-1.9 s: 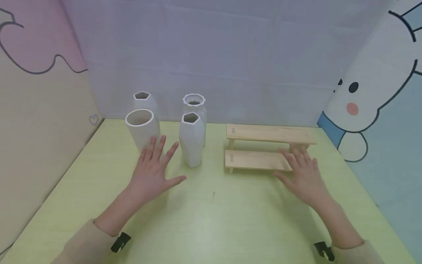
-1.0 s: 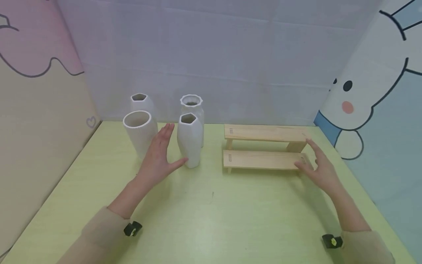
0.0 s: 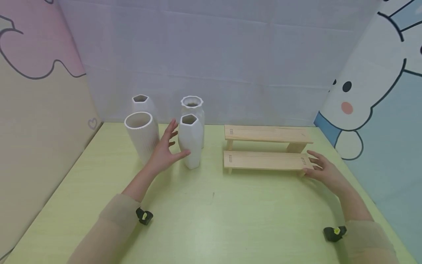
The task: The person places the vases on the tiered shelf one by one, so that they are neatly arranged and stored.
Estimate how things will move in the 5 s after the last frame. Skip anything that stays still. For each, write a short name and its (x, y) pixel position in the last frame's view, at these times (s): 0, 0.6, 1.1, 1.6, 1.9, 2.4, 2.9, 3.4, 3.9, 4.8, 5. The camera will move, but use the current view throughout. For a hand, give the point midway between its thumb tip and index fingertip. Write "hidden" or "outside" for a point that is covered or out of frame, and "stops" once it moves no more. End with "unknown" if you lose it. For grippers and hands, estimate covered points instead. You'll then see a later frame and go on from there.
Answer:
white faceted vase with pentagonal mouth: (191, 141) (191, 141) (192, 141) (198, 132) (208, 129) (232, 124) (252, 120) (273, 121) (290, 129) (301, 136) (302, 136)
left hand: (181, 135) (186, 135) (188, 135) (194, 126) (205, 122) (228, 117) (249, 112) (270, 113) (288, 121) (299, 129) (300, 129)

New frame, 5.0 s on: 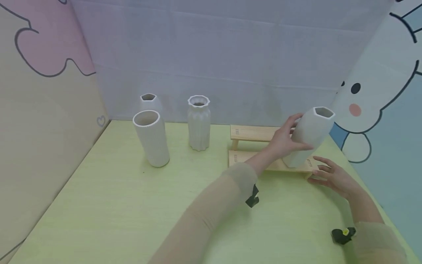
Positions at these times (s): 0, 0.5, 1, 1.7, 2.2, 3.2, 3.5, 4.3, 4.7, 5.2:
left hand: (308, 130) (308, 130) (310, 130) (299, 133) (284, 136) (219, 135) (201, 133) (149, 126) (131, 123) (136, 123)

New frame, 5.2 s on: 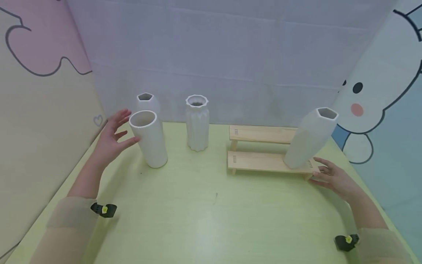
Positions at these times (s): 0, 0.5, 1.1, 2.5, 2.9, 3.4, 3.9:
white cylindrical vase: (149, 138) (149, 138) (149, 139) (160, 137) (165, 134) (178, 129) (197, 123)
left hand: (132, 123) (140, 125) (142, 124) (153, 120) (158, 115) (173, 110) (191, 104)

